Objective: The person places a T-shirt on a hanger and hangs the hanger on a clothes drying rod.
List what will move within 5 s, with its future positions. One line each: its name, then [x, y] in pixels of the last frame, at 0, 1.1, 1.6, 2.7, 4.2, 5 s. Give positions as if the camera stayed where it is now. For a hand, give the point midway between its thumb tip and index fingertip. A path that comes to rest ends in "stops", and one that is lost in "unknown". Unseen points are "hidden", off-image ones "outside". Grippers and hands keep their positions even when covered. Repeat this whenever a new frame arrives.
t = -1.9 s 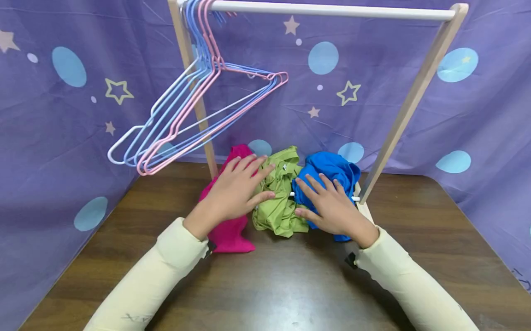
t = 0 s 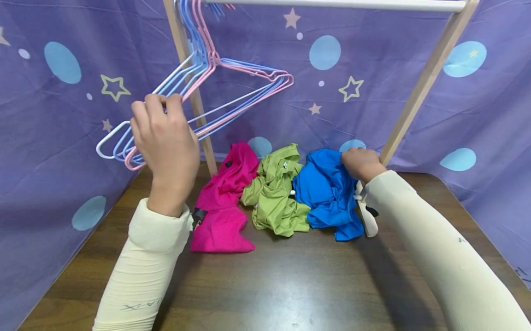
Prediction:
pink hanger: [214, 103] [223, 83] [248, 109] [285, 150] [314, 142] [301, 145]
left hand: [170, 102] [180, 99] [203, 129] [237, 161] [275, 172] [263, 168]
right hand: [341, 165] [331, 138] [338, 125] [354, 126] [347, 111] [334, 121]

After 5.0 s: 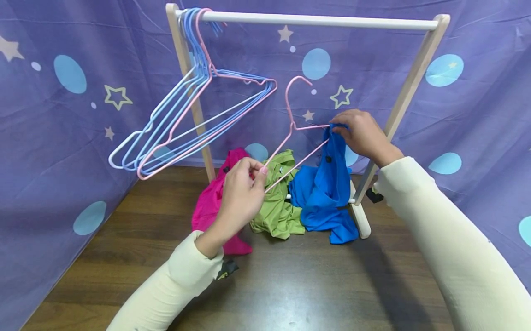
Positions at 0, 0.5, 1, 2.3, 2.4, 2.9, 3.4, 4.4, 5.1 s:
pink hanger: [295, 149] [297, 149] [294, 151] [294, 147] [294, 147] [296, 145] [297, 142] [308, 133] [312, 131]
blue T-shirt: [325, 188] [324, 188] [325, 182] [324, 183] [324, 182] [322, 181] [320, 180] [330, 171] [328, 171]
left hand: [260, 170] [260, 171] [257, 173] [260, 169] [260, 168] [264, 168] [268, 166] [321, 186] [321, 197]
right hand: [326, 127] [314, 125] [338, 114] [316, 119] [312, 120] [302, 122] [297, 121] [315, 109] [318, 108]

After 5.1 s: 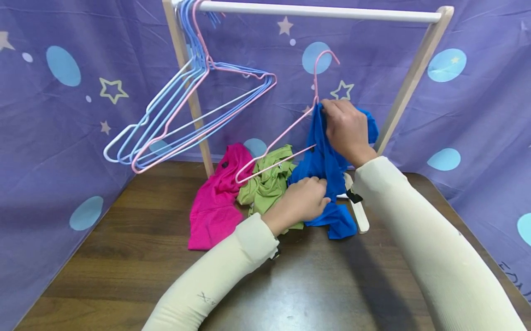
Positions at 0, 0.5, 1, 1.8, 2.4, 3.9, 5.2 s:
pink hanger: [311, 127] [324, 124] [333, 125] [337, 123] [328, 128] [337, 125] [335, 127]
blue T-shirt: [327, 167] [328, 171] [316, 181] [299, 176] [298, 184] [297, 172] [298, 176]
left hand: [320, 193] [306, 196] [284, 185] [266, 154] [281, 153] [243, 143] [248, 136]
right hand: [318, 103] [330, 102] [342, 104] [345, 106] [332, 111] [345, 111] [344, 114]

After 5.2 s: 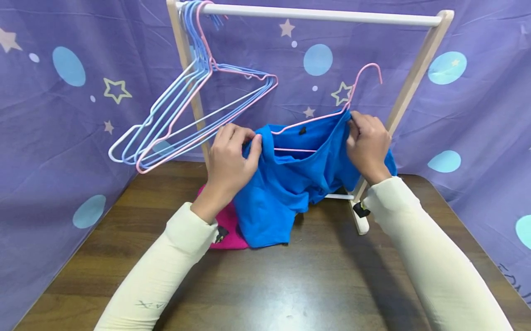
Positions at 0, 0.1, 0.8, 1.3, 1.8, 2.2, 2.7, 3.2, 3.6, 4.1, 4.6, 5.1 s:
pink hanger: [336, 129] [336, 128] [334, 133] [329, 135] [321, 138] [316, 138] [320, 137] [314, 138] [306, 140] [303, 142] [302, 144] [300, 146]
left hand: [249, 137] [249, 137] [258, 135] [270, 133] [278, 133] [289, 129] [292, 128] [273, 128] [271, 130] [266, 132] [264, 133] [263, 135]
right hand: [345, 116] [345, 116] [342, 119] [337, 121] [328, 123] [323, 123] [327, 123] [320, 124] [311, 128] [310, 129] [312, 133] [311, 135]

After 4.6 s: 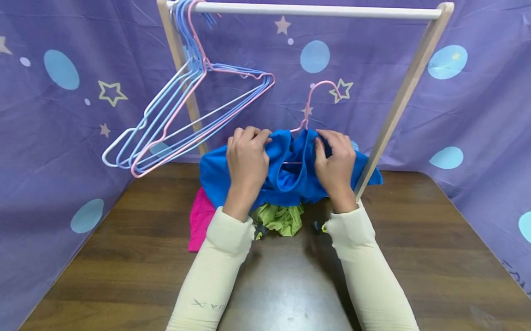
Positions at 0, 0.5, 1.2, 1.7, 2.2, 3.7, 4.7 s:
pink hanger: [300, 143] [298, 145] [290, 141] [285, 137] [278, 135] [299, 147] [311, 146]
blue T-shirt: [289, 174] [288, 175] [287, 175] [281, 172] stops
left hand: [261, 133] [260, 135] [250, 132] [244, 130] [236, 129] [258, 136] [227, 138]
right hand: [311, 132] [309, 134] [323, 137] [331, 140] [345, 135] [307, 137] [319, 134]

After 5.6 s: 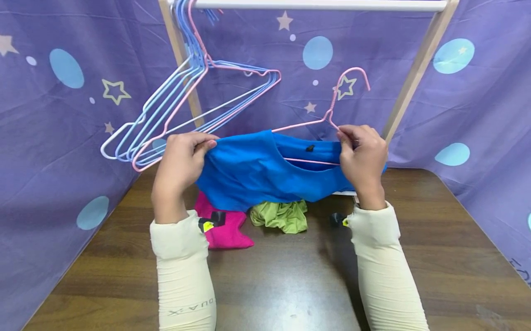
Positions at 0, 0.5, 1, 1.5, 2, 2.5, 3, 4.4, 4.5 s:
pink hanger: [324, 141] [325, 141] [316, 142] [319, 142] [318, 141] [313, 142] [309, 144] [300, 150] [299, 150]
blue T-shirt: [280, 171] [281, 171] [286, 174] [282, 172] [282, 173] [286, 174] [287, 176] [286, 182] [286, 182]
left hand: [210, 141] [213, 144] [234, 140] [224, 133] [229, 139] [239, 144] [247, 140] [256, 145] [256, 145]
right hand: [333, 128] [333, 128] [325, 130] [328, 130] [329, 129] [322, 130] [317, 131] [303, 136] [299, 139]

